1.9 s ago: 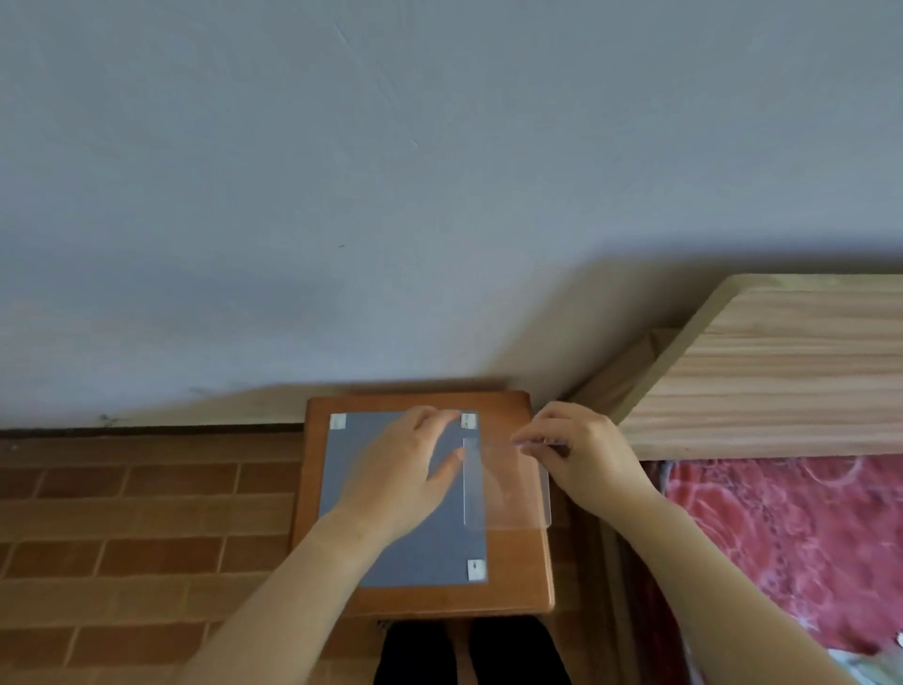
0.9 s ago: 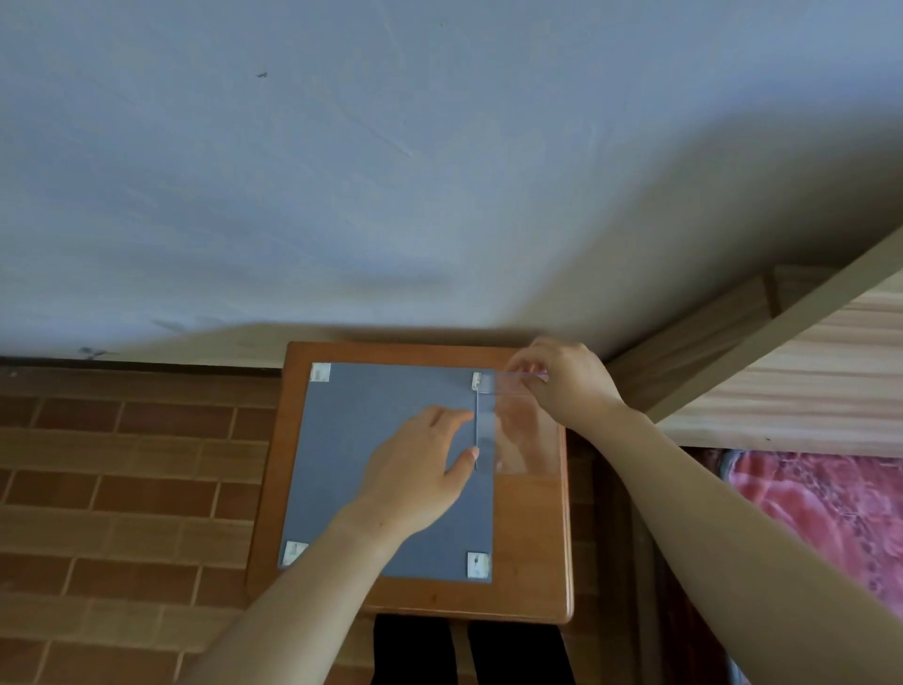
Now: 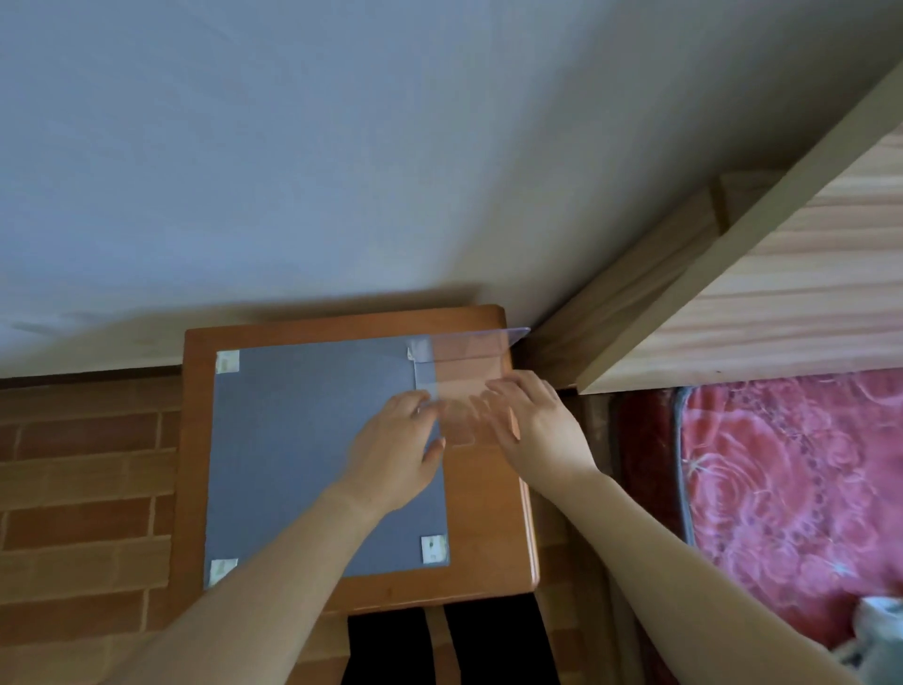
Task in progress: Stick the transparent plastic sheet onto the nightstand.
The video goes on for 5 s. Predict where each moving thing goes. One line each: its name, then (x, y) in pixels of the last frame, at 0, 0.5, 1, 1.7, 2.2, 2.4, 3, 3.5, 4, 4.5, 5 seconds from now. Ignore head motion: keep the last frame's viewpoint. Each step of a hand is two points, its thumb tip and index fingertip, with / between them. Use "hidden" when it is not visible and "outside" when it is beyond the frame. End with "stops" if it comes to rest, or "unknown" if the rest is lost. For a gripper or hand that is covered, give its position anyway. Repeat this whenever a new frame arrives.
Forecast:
transparent plastic sheet: (467, 384) (466, 380) (464, 351) (464, 360) (464, 349) (462, 345) (462, 332) (462, 328) (461, 342) stops
left hand: (441, 434)/(444, 401) (449, 445)/(454, 401) (449, 419)/(453, 378) (441, 435)/(425, 377) (431, 440)/(415, 379) (431, 442)/(415, 378) (446, 401)/(443, 353) (448, 392)/(447, 344) (430, 385)/(429, 337) (402, 354)/(412, 198) unknown
right hand: (490, 413)/(489, 386) (476, 428)/(483, 380) (476, 401)/(482, 356) (467, 418)/(482, 362) (464, 406)/(482, 351) (462, 401)/(481, 347) (465, 396)/(476, 346) (463, 393)/(472, 346) (468, 374)/(483, 317) (496, 428)/(541, 298) unknown

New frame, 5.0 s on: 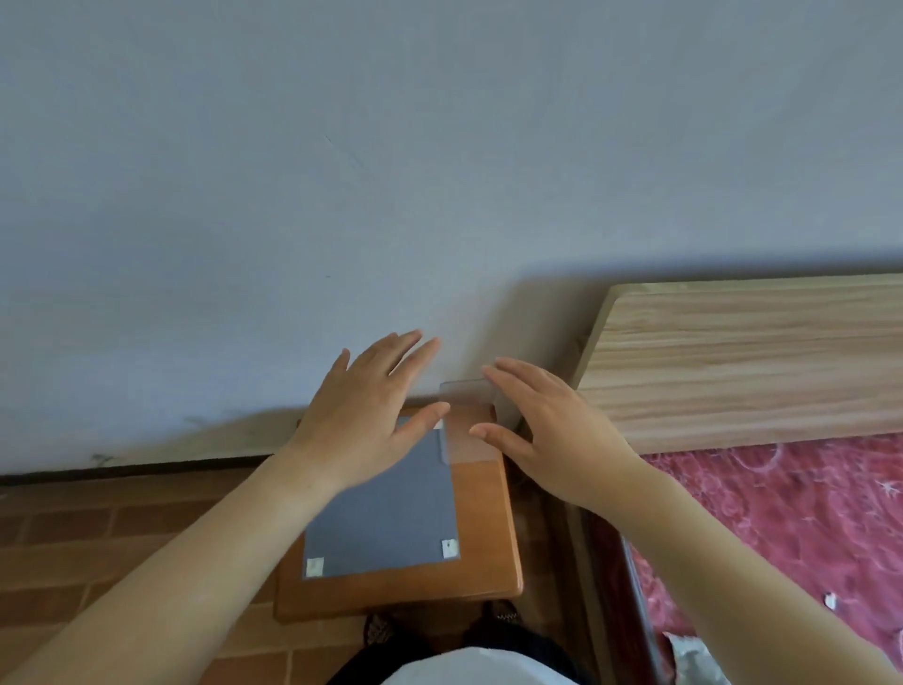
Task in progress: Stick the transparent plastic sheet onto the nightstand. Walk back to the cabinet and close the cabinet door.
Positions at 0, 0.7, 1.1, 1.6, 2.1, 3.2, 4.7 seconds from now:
left hand: (447, 401)/(436, 336) (307, 633)/(243, 542) outside unknown
right hand: (467, 421)/(477, 355) (335, 655)/(285, 524) unknown

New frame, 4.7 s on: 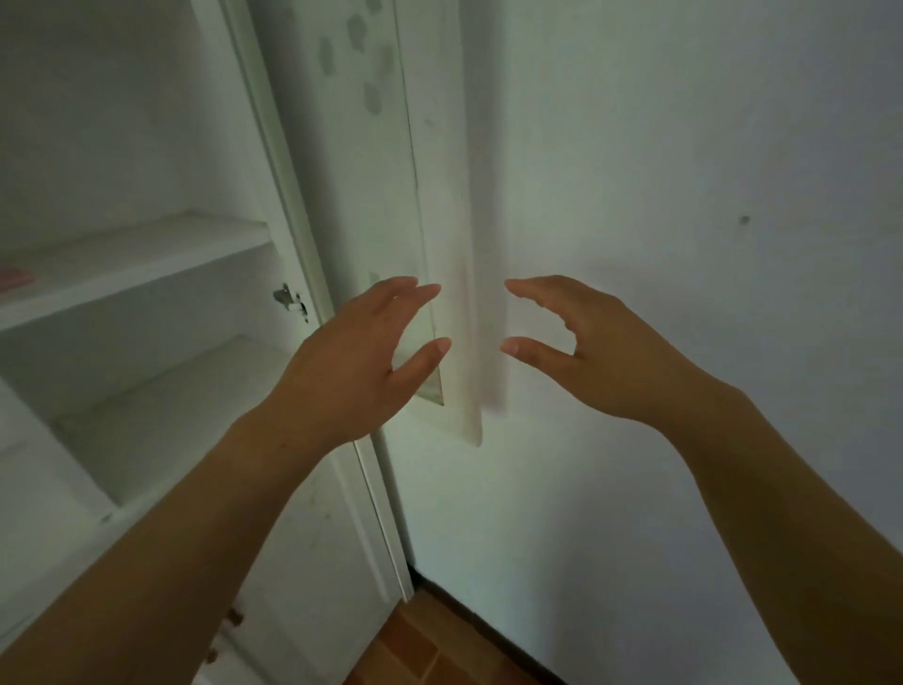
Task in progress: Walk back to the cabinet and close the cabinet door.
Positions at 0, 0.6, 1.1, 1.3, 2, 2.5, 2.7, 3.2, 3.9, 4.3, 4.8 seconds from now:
white-framed glass cabinet door: (384, 191) (384, 191) (384, 191) outside outside outside outside outside outside outside outside
left hand: (450, 338)/(441, 281) (435, 93)/(419, 19) outside outside outside outside outside outside outside outside outside
right hand: (499, 339)/(500, 277) (488, 69)/outside (460, 52)/outside (456, 61)/outside (419, 83)/outside (311, 79)/outside (241, 72)/outside (7, 108)/outside outside outside outside

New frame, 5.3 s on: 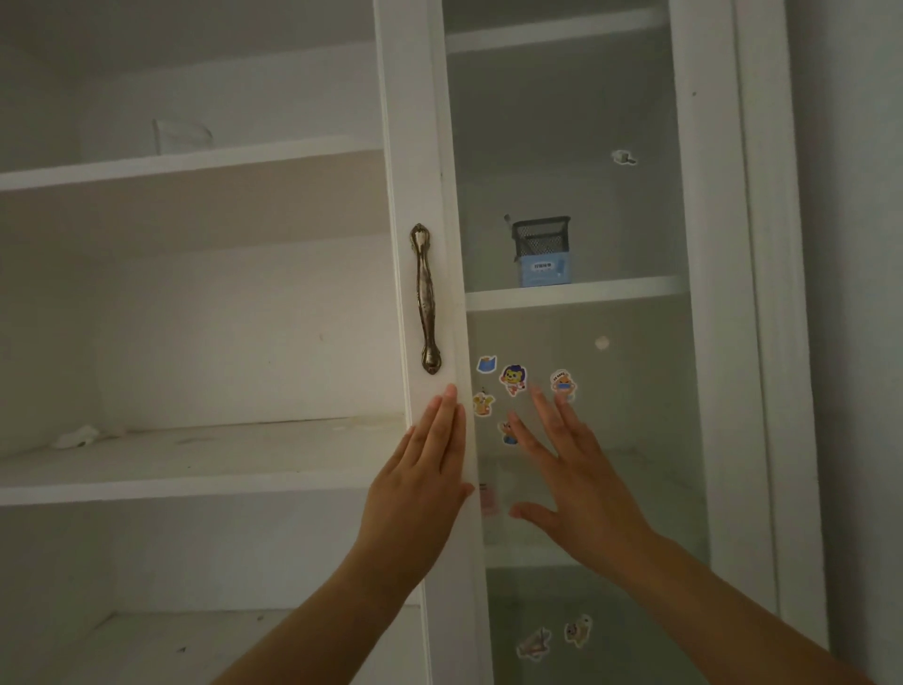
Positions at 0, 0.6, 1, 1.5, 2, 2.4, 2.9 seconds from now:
white-framed glass cabinet door: (567, 318) (571, 337) stops
left hand: (468, 515)/(450, 409) (465, 499)/(447, 406) (469, 525)/(442, 415) (465, 523)/(444, 421) (465, 522)/(447, 420) (466, 513)/(448, 418) (485, 496)/(454, 410)
right hand: (504, 507)/(511, 409) (509, 507)/(510, 411) (510, 508)/(510, 412) (507, 524)/(509, 425) stops

